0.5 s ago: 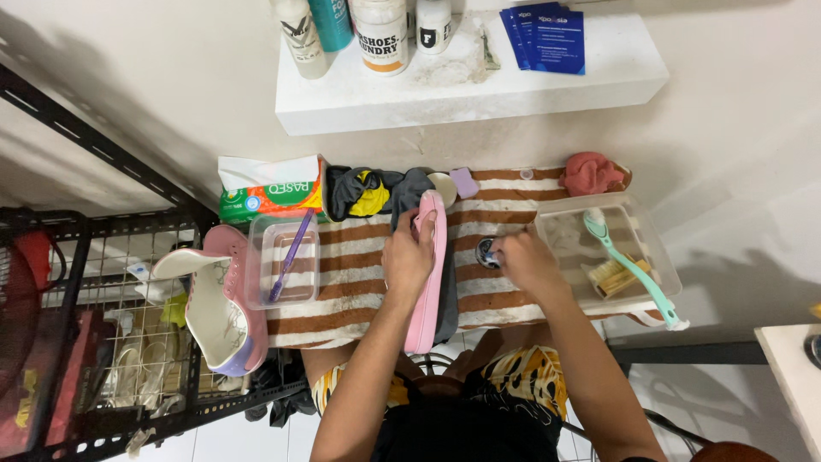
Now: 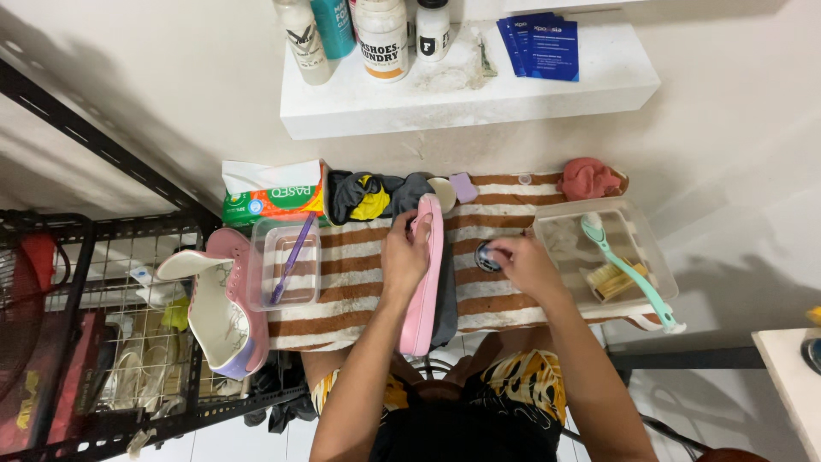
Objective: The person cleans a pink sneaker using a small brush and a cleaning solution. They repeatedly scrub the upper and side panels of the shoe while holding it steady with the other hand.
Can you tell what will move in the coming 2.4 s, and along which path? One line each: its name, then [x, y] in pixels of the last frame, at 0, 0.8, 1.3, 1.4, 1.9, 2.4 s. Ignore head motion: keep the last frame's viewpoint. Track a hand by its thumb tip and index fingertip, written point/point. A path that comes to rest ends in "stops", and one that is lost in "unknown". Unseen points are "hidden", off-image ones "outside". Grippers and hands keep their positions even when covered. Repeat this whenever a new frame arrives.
small blue cleaning brush: [491, 255] [449, 204] [444, 224] stops
right hand: [489, 259]/[484, 250] [450, 206]/[443, 199] [447, 223]/[443, 220] [445, 223]/[441, 221] [446, 225]/[441, 224] [451, 221]/[447, 221]

